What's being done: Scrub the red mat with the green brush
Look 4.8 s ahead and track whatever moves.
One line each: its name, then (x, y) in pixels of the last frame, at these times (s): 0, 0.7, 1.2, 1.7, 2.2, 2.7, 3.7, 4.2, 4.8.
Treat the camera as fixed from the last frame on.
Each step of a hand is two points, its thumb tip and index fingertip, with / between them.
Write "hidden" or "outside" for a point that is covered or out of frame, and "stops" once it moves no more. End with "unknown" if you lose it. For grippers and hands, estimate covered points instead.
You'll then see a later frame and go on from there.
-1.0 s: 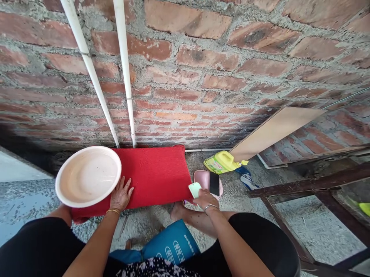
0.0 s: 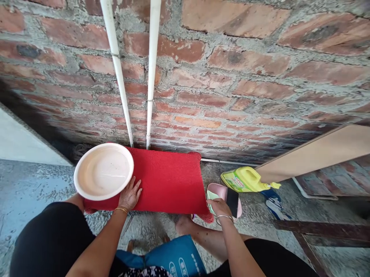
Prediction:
light green scrub brush: (212, 200) (152, 185) (204, 191) (156, 182) (197, 183) (172, 175) (180, 171) (155, 166) (186, 168)
right hand: (208, 198)/(211, 200) (151, 195)/(152, 189) (198, 193)/(202, 194) (155, 190)/(157, 185) (192, 188)/(196, 186) (168, 179)/(172, 177) (175, 174)/(180, 173) (152, 173)/(154, 169) (174, 170)/(179, 168)

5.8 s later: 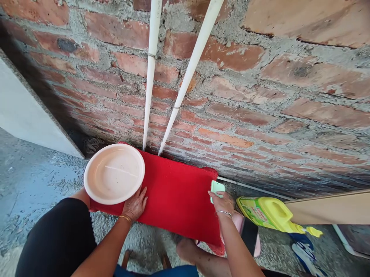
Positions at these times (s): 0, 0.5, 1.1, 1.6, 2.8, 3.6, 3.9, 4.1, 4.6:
light green scrub brush: (217, 191) (152, 163) (219, 183) hidden (144, 190) (166, 203) (136, 206) (156, 209) (136, 210)
left hand: (145, 197)/(146, 187) (144, 197)/(145, 187) (145, 197)/(146, 187) (144, 196)/(145, 187) (126, 211)/(124, 202) (124, 208)/(122, 200) (124, 208)/(123, 196) (125, 208)/(124, 195) (124, 206)/(124, 192)
right hand: (206, 189)/(211, 190) (150, 171)/(152, 166) (211, 185)/(217, 185) unknown

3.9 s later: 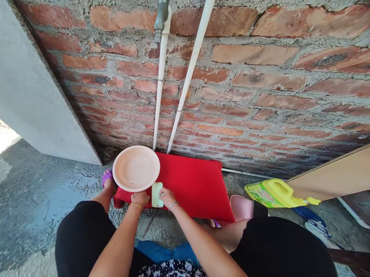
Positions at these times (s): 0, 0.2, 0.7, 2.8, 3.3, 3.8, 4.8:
light green scrub brush: (157, 195) (174, 195) (158, 199) hidden (174, 188) (183, 187) (205, 200)
right hand: (161, 198)/(159, 195) (178, 199)/(176, 198) (161, 195)/(161, 194) unknown

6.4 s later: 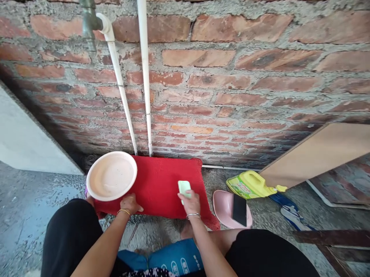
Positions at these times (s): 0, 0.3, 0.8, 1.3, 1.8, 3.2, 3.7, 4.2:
light green scrub brush: (184, 190) (147, 191) (215, 200) (147, 186) (205, 190) (161, 175) (176, 174) (179, 174)
right hand: (174, 194)/(178, 192) (148, 200)/(149, 193) (208, 195)/(212, 201) (146, 193)/(148, 189) (199, 189)/(203, 194) (158, 181)/(162, 179) (173, 179)/(177, 177) (174, 177)/(179, 178)

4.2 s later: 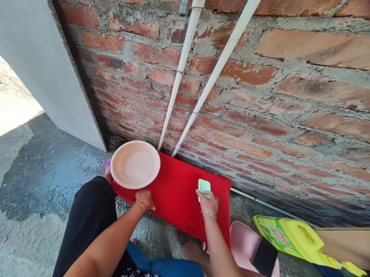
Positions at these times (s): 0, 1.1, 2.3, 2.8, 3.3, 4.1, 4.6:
light green scrub brush: (204, 189) (210, 188) (214, 187) (171, 163) (237, 200) (171, 223) (151, 190)
left hand: (153, 211)/(149, 196) (153, 211)/(149, 196) (154, 211)/(150, 196) (153, 209)/(150, 196) (153, 210)/(149, 197) (167, 233)/(170, 205) (155, 196)/(145, 185)
right hand: (198, 190)/(202, 193) (198, 187)/(203, 188) (208, 189)/(213, 192) (168, 169)/(171, 167) (230, 197)/(236, 202) (175, 238)/(178, 229) (200, 204)/(195, 197)

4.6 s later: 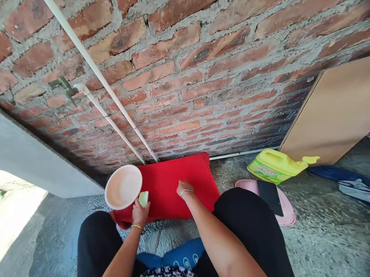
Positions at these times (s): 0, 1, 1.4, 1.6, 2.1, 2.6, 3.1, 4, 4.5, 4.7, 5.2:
light green scrub brush: (143, 199) (172, 207) (152, 208) (178, 214) (163, 200) (151, 196) (151, 190) (170, 185) (155, 182) (176, 181) (166, 177)
left hand: (147, 202)/(137, 198) (175, 218)/(169, 202) (156, 212)/(147, 204) (179, 225)/(174, 207) (167, 207)/(159, 197) (156, 198)/(147, 194) (155, 193)/(148, 189) (174, 190)/(167, 183) (160, 185)/(152, 181) (178, 188)/(170, 179) (171, 182)/(163, 177)
right hand: (181, 187)/(179, 184) (184, 193)/(181, 190) (183, 192)/(181, 190) (183, 192)/(181, 190) (184, 193)/(182, 191) stops

